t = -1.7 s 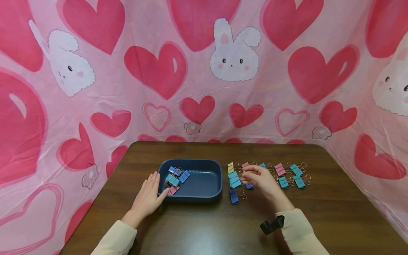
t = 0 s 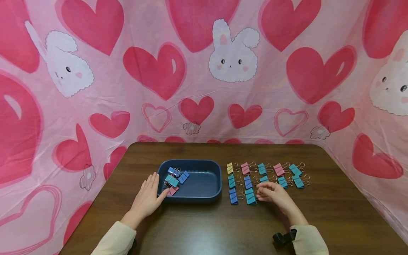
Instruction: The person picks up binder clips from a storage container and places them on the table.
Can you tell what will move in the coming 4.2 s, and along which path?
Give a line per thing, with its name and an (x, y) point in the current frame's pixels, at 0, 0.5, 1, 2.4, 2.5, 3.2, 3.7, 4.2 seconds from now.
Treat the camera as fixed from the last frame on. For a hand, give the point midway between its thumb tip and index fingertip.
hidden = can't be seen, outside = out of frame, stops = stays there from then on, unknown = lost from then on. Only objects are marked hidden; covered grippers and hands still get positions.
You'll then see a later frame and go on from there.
right hand: (260, 190) (264, 179) (254, 164) (191, 164) (188, 165) (174, 172) (173, 175) (175, 177)

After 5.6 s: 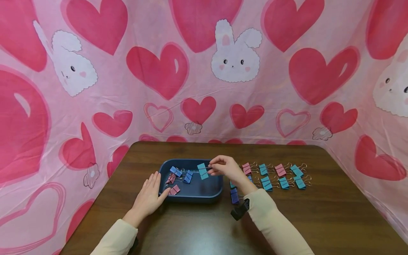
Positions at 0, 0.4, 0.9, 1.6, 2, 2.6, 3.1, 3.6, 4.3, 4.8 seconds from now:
teal binder clip: (203, 171) (221, 169) (245, 172) (267, 184) (272, 192) (271, 198) stops
right hand: (210, 167) (230, 164) (254, 167) (277, 179) (281, 187) (280, 191) (280, 190) (286, 176) (265, 146) (232, 138)

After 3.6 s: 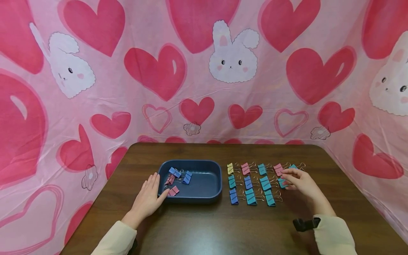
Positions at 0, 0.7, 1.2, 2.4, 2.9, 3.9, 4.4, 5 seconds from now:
pink binder clip: (173, 191) (173, 191) (173, 191) (173, 191) (173, 191) (173, 193) (184, 192) (196, 184)
right hand: (284, 175) (264, 146) (231, 139) (177, 176) (169, 186) (170, 190) (178, 189) (192, 179)

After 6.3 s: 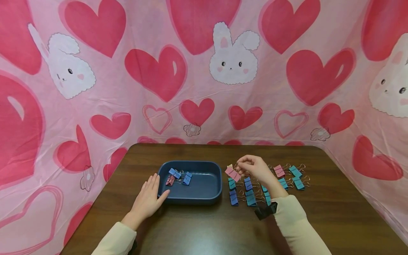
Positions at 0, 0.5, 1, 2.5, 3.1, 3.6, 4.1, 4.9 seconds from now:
pink binder clip: (233, 174) (254, 174) (275, 177) (287, 198) stops
right hand: (238, 165) (262, 165) (286, 172) (300, 189) (303, 162) (271, 139) (237, 137) (196, 157)

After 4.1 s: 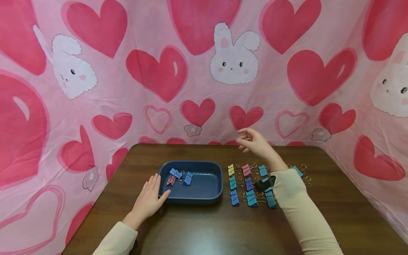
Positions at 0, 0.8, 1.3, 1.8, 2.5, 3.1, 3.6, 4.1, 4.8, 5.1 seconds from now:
blue binder clip: (188, 178) (188, 178) (188, 178) (188, 180) (188, 182) (191, 179) (197, 176) (206, 174) (225, 167) (236, 164)
right hand: (237, 137) (197, 157) (187, 166) (181, 173) (182, 178) (188, 173) (197, 168) (207, 166) (232, 158) (245, 157)

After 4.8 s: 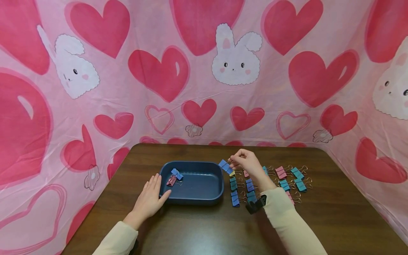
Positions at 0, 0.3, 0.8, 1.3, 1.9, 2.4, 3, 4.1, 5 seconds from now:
blue binder clip: (226, 167) (236, 165) (258, 165) (278, 170) (301, 183) (306, 197) stops
right hand: (233, 159) (246, 157) (270, 159) (293, 165) (317, 180) (318, 192) (319, 193) (302, 149) (234, 132)

